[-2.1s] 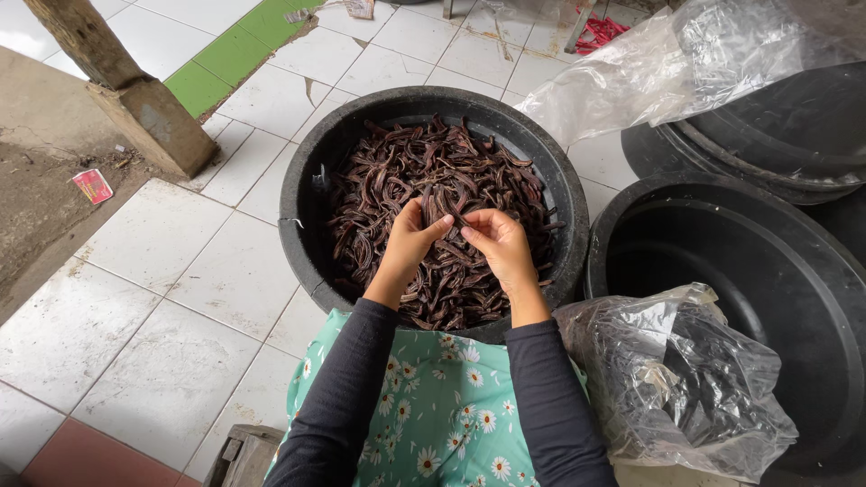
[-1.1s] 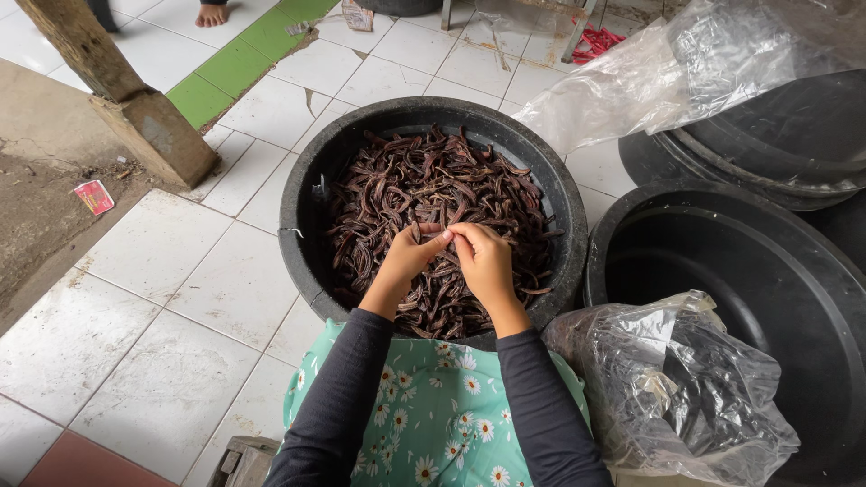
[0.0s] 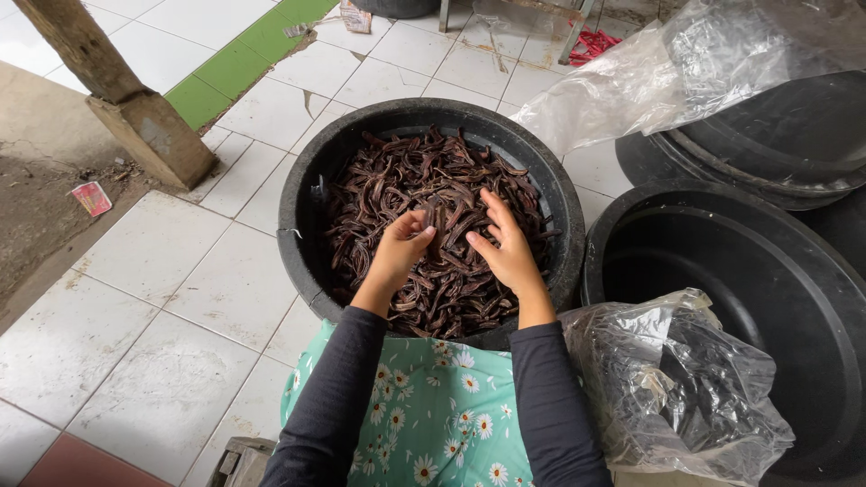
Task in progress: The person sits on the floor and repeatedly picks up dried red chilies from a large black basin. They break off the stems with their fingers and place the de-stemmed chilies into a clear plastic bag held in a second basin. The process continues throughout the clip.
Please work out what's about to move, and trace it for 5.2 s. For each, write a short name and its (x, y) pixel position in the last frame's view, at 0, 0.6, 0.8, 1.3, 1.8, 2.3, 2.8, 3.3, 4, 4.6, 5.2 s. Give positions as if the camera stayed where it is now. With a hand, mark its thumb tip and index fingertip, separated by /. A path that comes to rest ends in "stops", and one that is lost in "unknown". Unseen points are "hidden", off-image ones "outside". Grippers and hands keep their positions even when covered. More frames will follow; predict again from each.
clear plastic bag of dried chilies: (673, 386) (673, 386) (673, 386) (673, 386) (643, 362) (635, 357) (635, 359) (658, 372) stops
handful of dried chilies: hidden hidden hidden hidden hidden hidden hidden (774, 338) (448, 246) (461, 234) (397, 231)
left hand: (432, 227)/(434, 219) (430, 204)/(430, 200) (400, 204)/(388, 193) (423, 217)/(402, 190) (431, 218)/(417, 202) (432, 218)/(419, 202) (433, 220)/(420, 204) (445, 221)/(437, 203) (442, 232)/(446, 221) (462, 243)/(464, 236) (378, 208)/(389, 211)
right hand: (469, 235)/(484, 192) (522, 215)/(521, 221) (520, 221)/(519, 226) (570, 254)/(586, 230) (600, 345)/(598, 314) (576, 335)/(598, 300) (578, 331)/(588, 309) (749, 327)/(764, 325) (444, 288)/(455, 223) (470, 236)/(472, 235) (508, 225)/(507, 228)

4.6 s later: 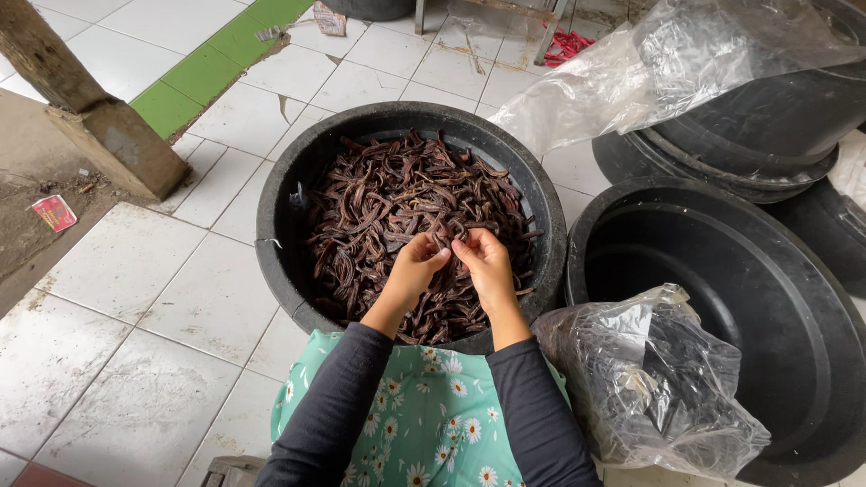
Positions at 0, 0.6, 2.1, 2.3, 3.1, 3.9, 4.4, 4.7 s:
clear plastic bag of dried chilies: (648, 380) (648, 380) (648, 380) (648, 380) (648, 380) (648, 380) (629, 354) (622, 351)
handful of dried chilies: (445, 241) (380, 239) (441, 256) (403, 247) (434, 247) hidden hidden hidden
left hand: (447, 249)/(448, 242) (360, 216)/(371, 219) (439, 252)/(437, 240) (400, 230)/(410, 222) (434, 256)/(419, 233) (432, 295)/(418, 268) stops
right hand: (455, 242)/(456, 241) (492, 230)/(491, 233) (453, 244)/(450, 240) (465, 243)/(468, 232) (455, 265)/(451, 249) (766, 376)/(779, 367) (560, 347)/(587, 291) (560, 337)/(571, 295)

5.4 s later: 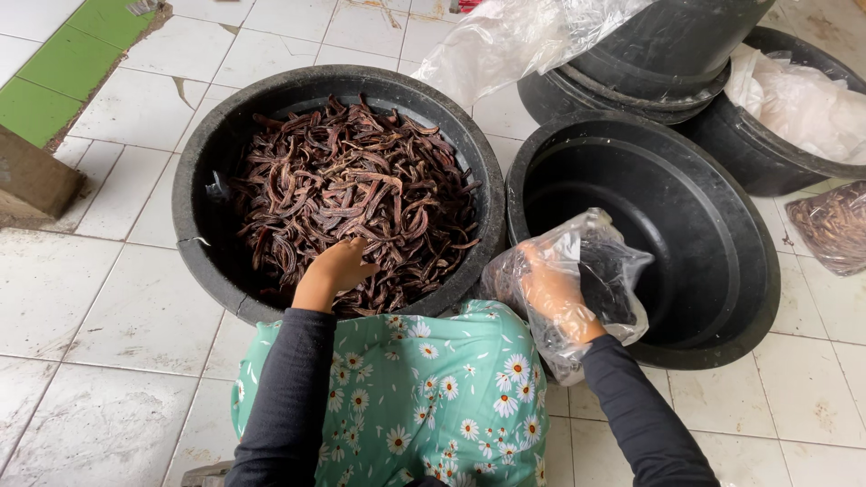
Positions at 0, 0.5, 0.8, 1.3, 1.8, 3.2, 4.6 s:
clear plastic bag of dried chilies: (568, 291) (570, 293) (580, 304) stops
large clump of dried chilies: hidden (587, 280) (668, 254) (354, 201) (344, 219) (324, 223) (332, 221)
left hand: (376, 267)/(359, 247) (373, 266)/(360, 242) (411, 250)/(411, 226) (331, 198)/(361, 191) (363, 235)/(364, 227) (340, 223)/(348, 221) (353, 232)/(352, 221)
right hand: (525, 283)/(532, 259) (577, 279)/(577, 267) (688, 277)/(698, 262) (379, 227)/(384, 196) (392, 206)/(392, 205) (385, 210)/(394, 176) (395, 199)/(401, 182)

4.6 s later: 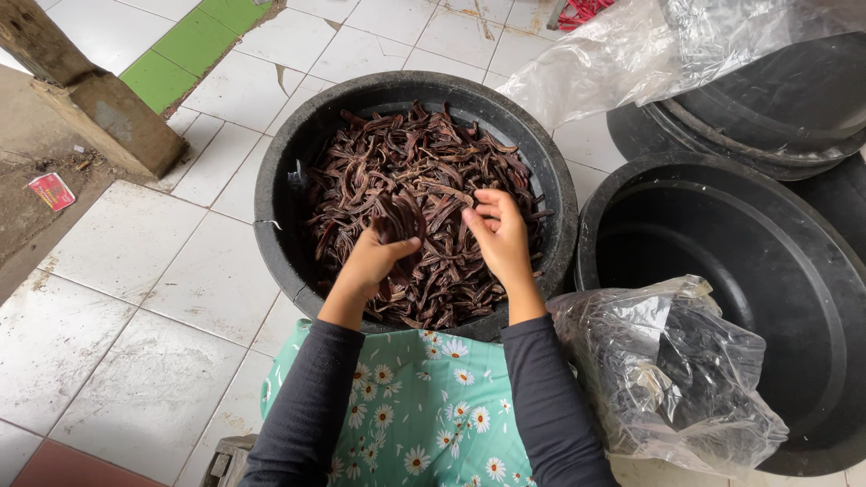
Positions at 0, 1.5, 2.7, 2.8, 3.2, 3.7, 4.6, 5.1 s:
large clump of dried chilies: (396, 227) (374, 226) (377, 220) (377, 219) (392, 229) (396, 236) (408, 234) (411, 222)
left hand: (416, 241)/(416, 229) (379, 204)/(381, 207) (372, 210)/(381, 205) (382, 221)/(387, 204) (407, 243)/(413, 223) (405, 218)/(410, 214) (408, 229)/(419, 215) (426, 249)/(403, 195)
right hand: (464, 214)/(473, 198) (457, 218)/(460, 213) (459, 223)/(465, 196) (451, 229)/(467, 180) (445, 231)/(443, 223) (462, 213)/(474, 184) (444, 227)/(437, 220) (459, 213)/(456, 207)

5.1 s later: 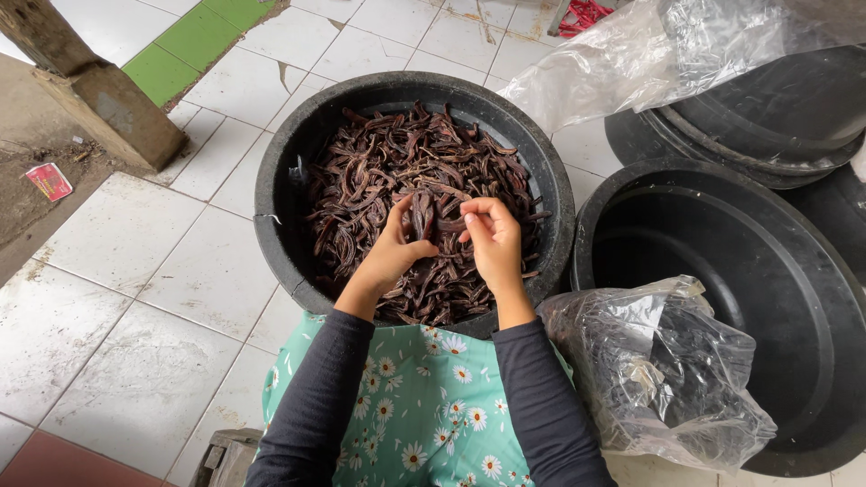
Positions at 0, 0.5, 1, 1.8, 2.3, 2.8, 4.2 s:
large clump of dried chilies: (419, 222) (393, 219) (393, 222) (409, 217) (414, 227) (399, 225) (416, 231)
left hand: (433, 249)/(412, 195) (392, 215)/(396, 191) (385, 206)/(402, 195) (417, 227)/(418, 197) (417, 259)/(435, 203) (400, 208)/(404, 202) (428, 233)/(428, 222)
right hand: (468, 215)/(464, 209) (480, 213)/(487, 189) (474, 218)/(473, 203) (434, 252)/(429, 238) (515, 202)/(513, 197) (501, 205)/(497, 202) (470, 221)/(469, 211)

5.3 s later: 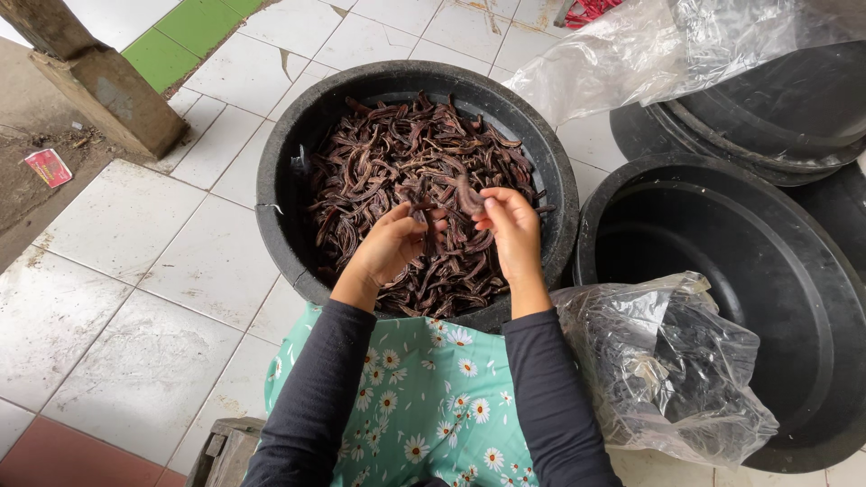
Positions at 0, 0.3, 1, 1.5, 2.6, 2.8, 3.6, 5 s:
clear plastic bag of dried chilies: (660, 368) (660, 368) (660, 368) (660, 368) (660, 368) (660, 368) (625, 337) (626, 347)
large clump of dried chilies: (417, 230) (422, 218) (365, 200) (420, 211) hidden hidden hidden hidden
left hand: (421, 222)/(432, 201) (434, 223)/(428, 208) (375, 192)/(378, 183) (418, 216)/(420, 196) (361, 187)/(341, 163) (364, 185)/(310, 159) (470, 228)/(482, 226) (427, 207)/(438, 203)
right hand: (487, 201)/(481, 194) (450, 222)/(446, 214) (473, 214)/(472, 200) (427, 234)/(431, 212) (458, 220)/(455, 214) (487, 215)/(491, 199) (567, 323)/(603, 281) (612, 336)/(624, 315)

